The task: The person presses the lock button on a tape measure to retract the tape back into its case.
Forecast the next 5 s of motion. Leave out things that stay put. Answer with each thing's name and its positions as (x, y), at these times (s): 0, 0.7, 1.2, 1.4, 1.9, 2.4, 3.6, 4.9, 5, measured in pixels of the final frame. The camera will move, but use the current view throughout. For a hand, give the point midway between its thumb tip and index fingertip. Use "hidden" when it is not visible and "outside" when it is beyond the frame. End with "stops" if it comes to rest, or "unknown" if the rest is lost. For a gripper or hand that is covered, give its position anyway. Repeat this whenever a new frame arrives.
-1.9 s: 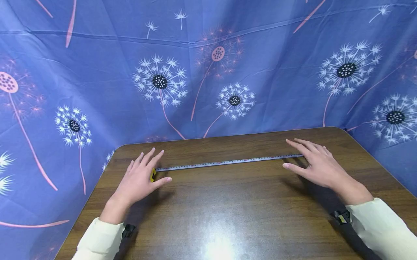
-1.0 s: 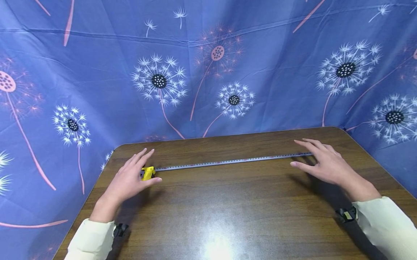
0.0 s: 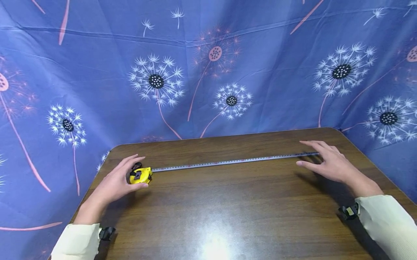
right hand: (306, 153) (311, 154) (317, 154) (318, 155) (320, 154) (320, 154) (323, 157) (328, 158) (328, 158)

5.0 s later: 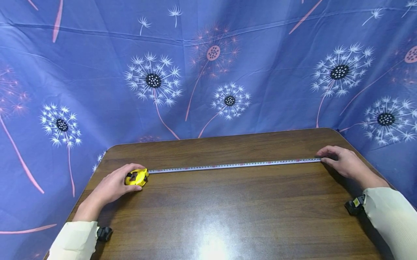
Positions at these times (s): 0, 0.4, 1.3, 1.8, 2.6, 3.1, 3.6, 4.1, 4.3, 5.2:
yellow tape measure: (137, 177) (136, 176) (133, 175) (131, 174) (129, 173) stops
left hand: (145, 179) (143, 179) (141, 177) (140, 177) (138, 177) (137, 178) stops
right hand: (326, 159) (326, 158) (329, 155) (332, 153) (333, 151) (336, 150) stops

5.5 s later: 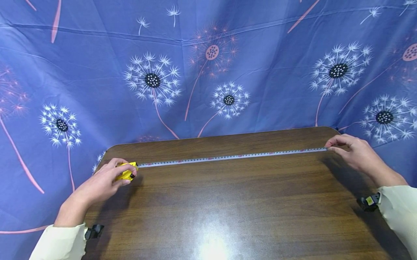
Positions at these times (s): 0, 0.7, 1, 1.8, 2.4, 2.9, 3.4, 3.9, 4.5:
right hand: (336, 149) (335, 149) (334, 150) (334, 150) (333, 152) (331, 152) (328, 152) (326, 152) (323, 154)

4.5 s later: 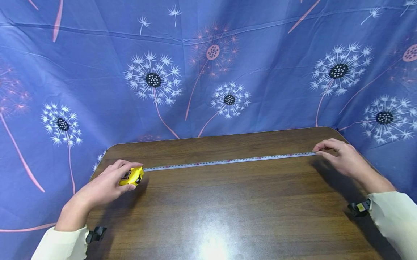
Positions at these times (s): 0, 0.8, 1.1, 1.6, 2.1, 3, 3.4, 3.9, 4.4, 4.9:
yellow tape measure: (134, 176) (135, 177) (135, 177) (136, 177) (137, 177) (138, 177) (139, 177) (140, 178) stops
left hand: (141, 178) (142, 178) (143, 178) (144, 178) (144, 178) (146, 178) (146, 178) (147, 179) stops
right hand: (323, 154) (318, 156) (317, 156) (315, 156) (312, 156) (309, 158) (308, 158) (306, 159) stops

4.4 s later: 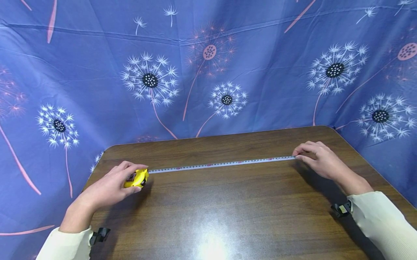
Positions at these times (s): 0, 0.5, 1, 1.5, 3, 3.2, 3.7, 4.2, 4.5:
yellow tape measure: (138, 178) (140, 179) (141, 179) (142, 179) (144, 180) (145, 180) stops
left hand: (146, 180) (147, 180) (148, 180) (150, 180) (153, 182) (154, 182) (155, 182) stops
right hand: (301, 158) (300, 158) (298, 158) (296, 158) (290, 159) (290, 159) (288, 159) stops

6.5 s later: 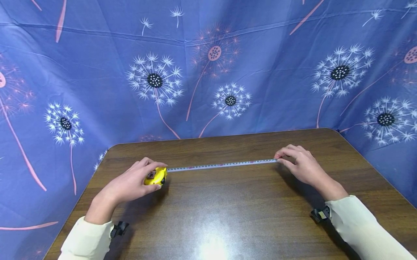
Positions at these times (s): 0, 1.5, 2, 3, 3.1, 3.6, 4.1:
yellow tape measure: (157, 177) (163, 174) (164, 175) (166, 175) stops
left hand: (166, 178) (171, 176) (172, 177) (174, 177) stops
right hand: (283, 161) (278, 163) (276, 163) (273, 164) stops

